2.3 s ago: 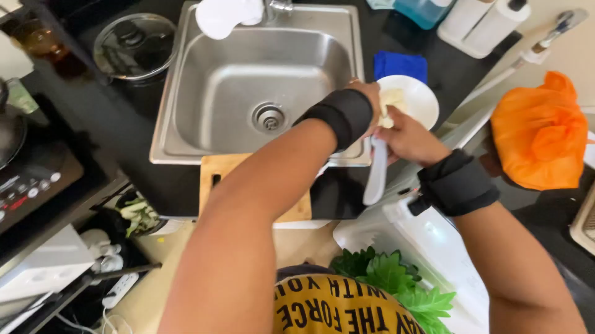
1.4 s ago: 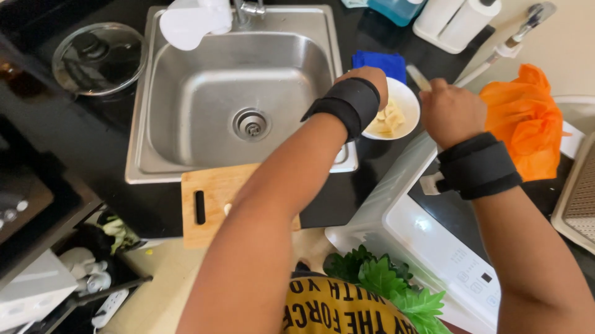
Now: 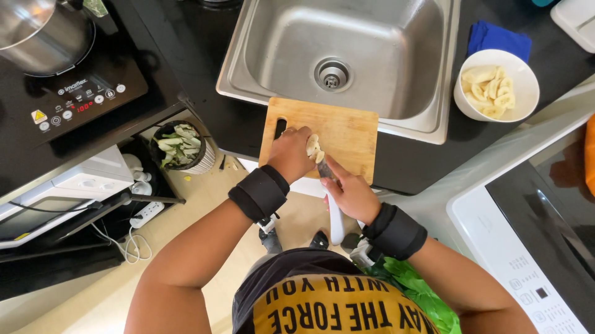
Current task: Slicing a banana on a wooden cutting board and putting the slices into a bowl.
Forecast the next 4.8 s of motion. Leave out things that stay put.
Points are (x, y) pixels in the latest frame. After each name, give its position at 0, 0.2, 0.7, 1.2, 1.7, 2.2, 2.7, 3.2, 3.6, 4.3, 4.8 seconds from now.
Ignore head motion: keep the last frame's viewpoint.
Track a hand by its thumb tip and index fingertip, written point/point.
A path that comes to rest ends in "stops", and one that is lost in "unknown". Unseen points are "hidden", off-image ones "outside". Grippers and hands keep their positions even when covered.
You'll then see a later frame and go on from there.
white-handled knife: (330, 188) (331, 193) (365, 179) (510, 137) (565, 93) (565, 89) (590, 84) (390, 132) (376, 155) (372, 166) (364, 162)
small bunch of banana slices: (315, 148) (318, 155) (354, 146) (516, 101) (530, 99) hidden hidden hidden hidden hidden hidden
peeled banana piece: hidden hidden hidden hidden hidden hidden (524, 61) (344, 134) (341, 135) stops
left hand: (316, 162)/(311, 140) (316, 159)/(317, 139) (348, 145)/(351, 128) (518, 81)/(515, 69) (512, 71)/(510, 69) (503, 83)/(498, 83) (503, 64)/(502, 55) (329, 147)/(333, 129) (332, 149)/(337, 123) (333, 148)/(331, 127) (335, 151)/(330, 124)
right hand: (324, 183)/(326, 156) (324, 183)/(324, 158) (361, 165)/(358, 145) (515, 110)/(508, 93) (562, 100)/(563, 91) (568, 86)/(569, 83) outside (388, 143)/(389, 121) (373, 172)/(379, 138) (369, 167)/(382, 140) (361, 163)/(369, 134)

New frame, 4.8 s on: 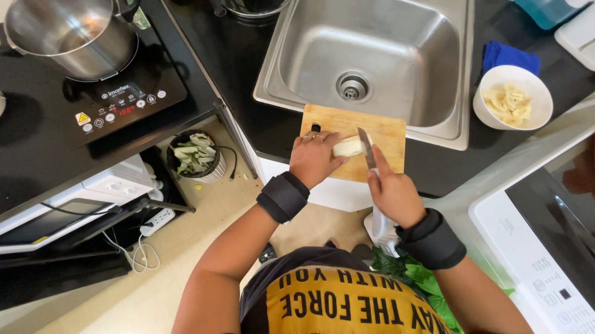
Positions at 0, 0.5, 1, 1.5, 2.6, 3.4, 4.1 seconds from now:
white-handled knife: (374, 172) (361, 164) (356, 164) (357, 168) (359, 175) (361, 168) (356, 167)
peeled banana piece: (348, 147) (348, 145) (349, 144) (351, 144) (344, 148) (334, 141) (337, 144)
left hand: (343, 160)/(339, 134) (340, 157)/(340, 134) (339, 156)/(341, 139) (340, 146)/(347, 136) (338, 156)/(343, 140) stops
right hand: (370, 173)/(378, 144) (358, 175)/(364, 146) (352, 180)/(361, 150) (352, 182)/(361, 151) (358, 184)/(363, 156) (358, 176)/(366, 148) (356, 174)/(353, 144)

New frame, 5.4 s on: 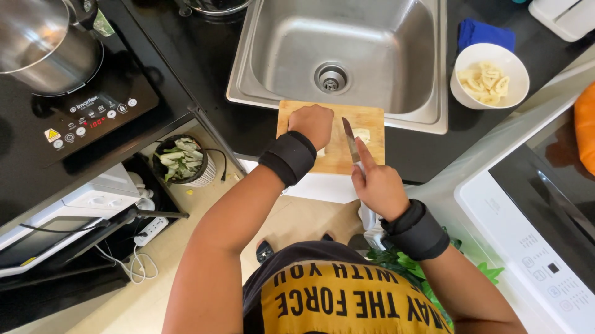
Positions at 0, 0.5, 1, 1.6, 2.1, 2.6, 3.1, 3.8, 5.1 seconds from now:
white-handled knife: (357, 161) (356, 162) (352, 160) (354, 167) (351, 165) (349, 160) (344, 163) stops
thin banana string scrap: hidden (322, 105) (287, 99) (297, 116) stops
left hand: (322, 123)/(323, 123) (325, 123)/(330, 118) (300, 119)/(300, 109) (304, 146)/(324, 146) (315, 158)/(308, 141) (317, 159)/(310, 140) (319, 148)/(316, 130) (323, 151)/(320, 141) (320, 148)/(323, 134)
right hand: (354, 169)/(360, 138) (354, 169)/(359, 138) (350, 168)/(355, 136) (351, 175)/(355, 146) (349, 171)/(352, 142) (347, 166)/(350, 137) (343, 169)/(345, 140) stops

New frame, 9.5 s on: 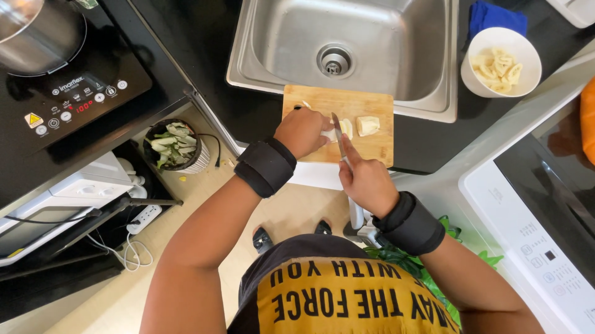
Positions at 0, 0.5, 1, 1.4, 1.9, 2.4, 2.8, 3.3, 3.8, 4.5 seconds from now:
right hand: (342, 166)/(345, 134) (338, 171)/(342, 138) (344, 165)/(348, 135) (344, 167)/(350, 136) (344, 170)/(348, 139) (344, 175)/(347, 145) (345, 165)/(349, 135) (342, 172)/(347, 140) (342, 178)/(345, 147) (343, 169)/(346, 138)

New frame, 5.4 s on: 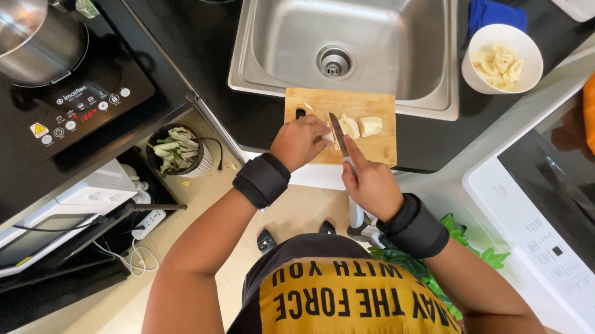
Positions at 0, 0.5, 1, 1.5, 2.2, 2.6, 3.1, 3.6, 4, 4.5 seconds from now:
peeled banana piece: (329, 136) (330, 136) (332, 136) (332, 136) (337, 135) stops
left hand: (330, 143)/(327, 134) (330, 143)/(326, 135) (329, 144)/(330, 136) (330, 143)/(328, 133) (336, 142)/(335, 132) (341, 141)/(339, 132) stops
right hand: (345, 167)/(348, 137) (342, 172)/(344, 142) (338, 175)/(341, 144) (350, 166)/(355, 150) (354, 151)/(361, 156) (356, 153)/(362, 159) (355, 157)/(362, 161) (352, 157)/(358, 161) (346, 154)/(354, 155) (359, 161)/(360, 141)

